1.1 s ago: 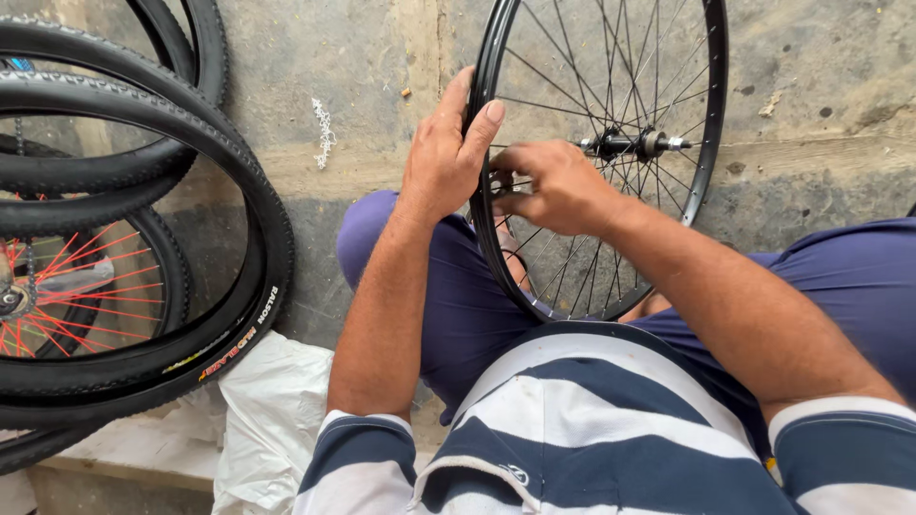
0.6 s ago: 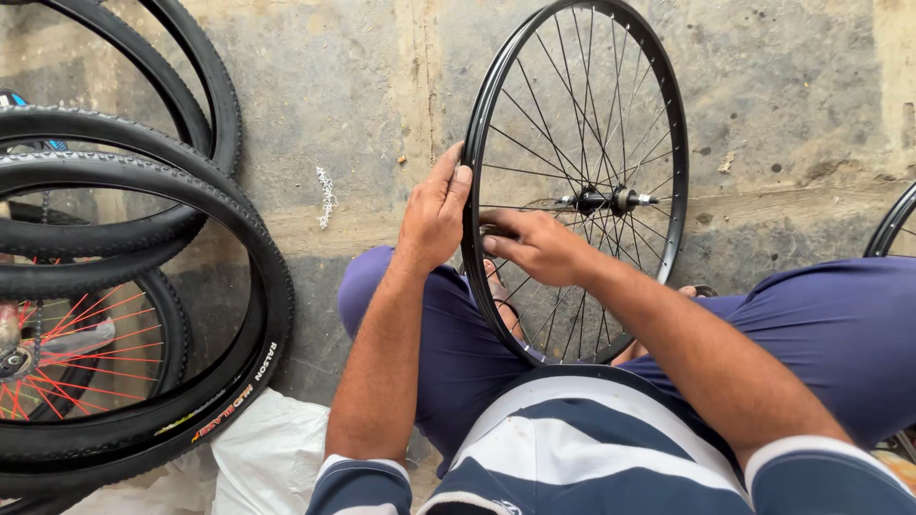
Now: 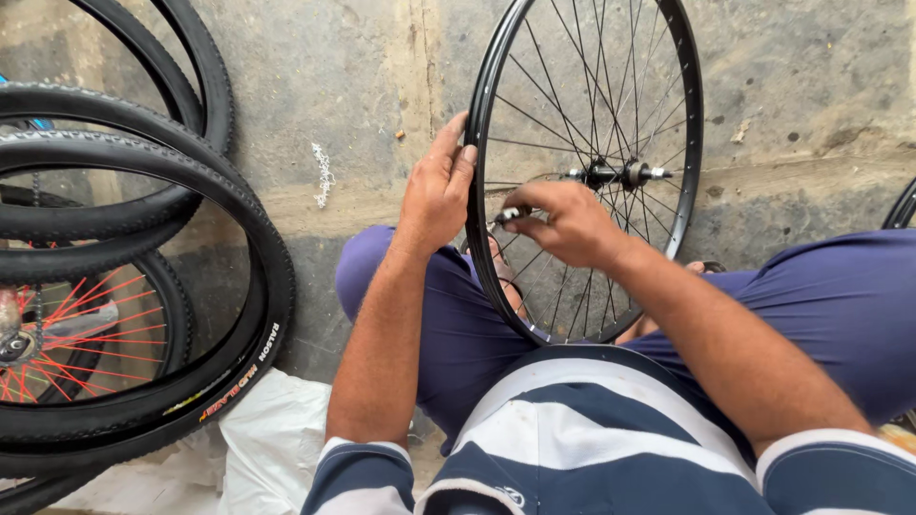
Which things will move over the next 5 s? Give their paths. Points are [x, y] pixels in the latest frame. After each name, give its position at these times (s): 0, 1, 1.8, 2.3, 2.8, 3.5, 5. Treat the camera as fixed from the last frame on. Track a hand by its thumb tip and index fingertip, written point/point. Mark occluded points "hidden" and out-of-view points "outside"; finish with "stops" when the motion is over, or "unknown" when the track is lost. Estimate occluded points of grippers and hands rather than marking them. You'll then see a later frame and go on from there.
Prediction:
black spoked bicycle wheel without tire: [594, 169] [596, 172] [576, 177] [578, 175] [577, 170] [588, 167] [585, 184]
small metal spoke wrench: [508, 215] [488, 203] [474, 211] [482, 216] [486, 219] [489, 224] [484, 227]
left hand: [470, 147]/[467, 110] [487, 230]/[448, 184] [464, 137]/[443, 92] [477, 133]/[451, 86] [472, 133]/[449, 89] [479, 187]/[466, 157] [479, 153]/[458, 112]
right hand: [498, 227]/[500, 208] [503, 200]/[496, 192] [476, 235]/[467, 207] [488, 229]/[475, 204] [479, 236]/[486, 222] [491, 240]/[492, 219] [487, 238]/[478, 212]

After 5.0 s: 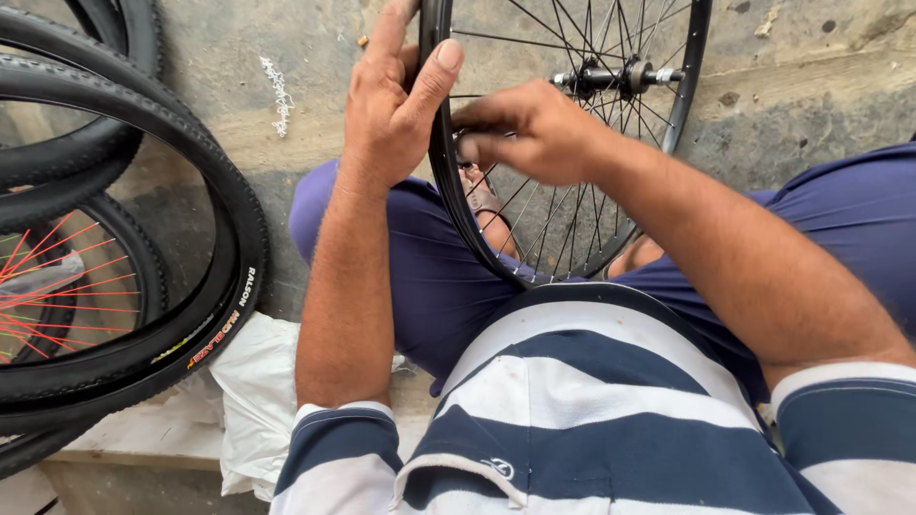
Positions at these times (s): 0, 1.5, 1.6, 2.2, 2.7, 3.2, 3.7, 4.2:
black spoked bicycle wheel without tire: [584, 89] [578, 56] [581, 52] [584, 59] [586, 71] [588, 71] [589, 74] [567, 67]
small metal spoke wrench: [464, 147] [478, 147] [477, 137] [478, 142] [480, 146] [478, 158] [470, 160] [476, 120]
left hand: [453, 52]/outside [463, 36]/outside [462, 34]/outside [468, 38]/outside [471, 41]/outside [466, 45]/outside [474, 177]/[428, 122] [424, 28]/outside
right hand: [468, 162]/[456, 129] [467, 181]/[448, 148] [479, 170]/[449, 142] [490, 158]/[473, 124] [474, 177]/[458, 141] [474, 181]/[458, 145] [478, 163]/[471, 142] [487, 114]/[471, 89]

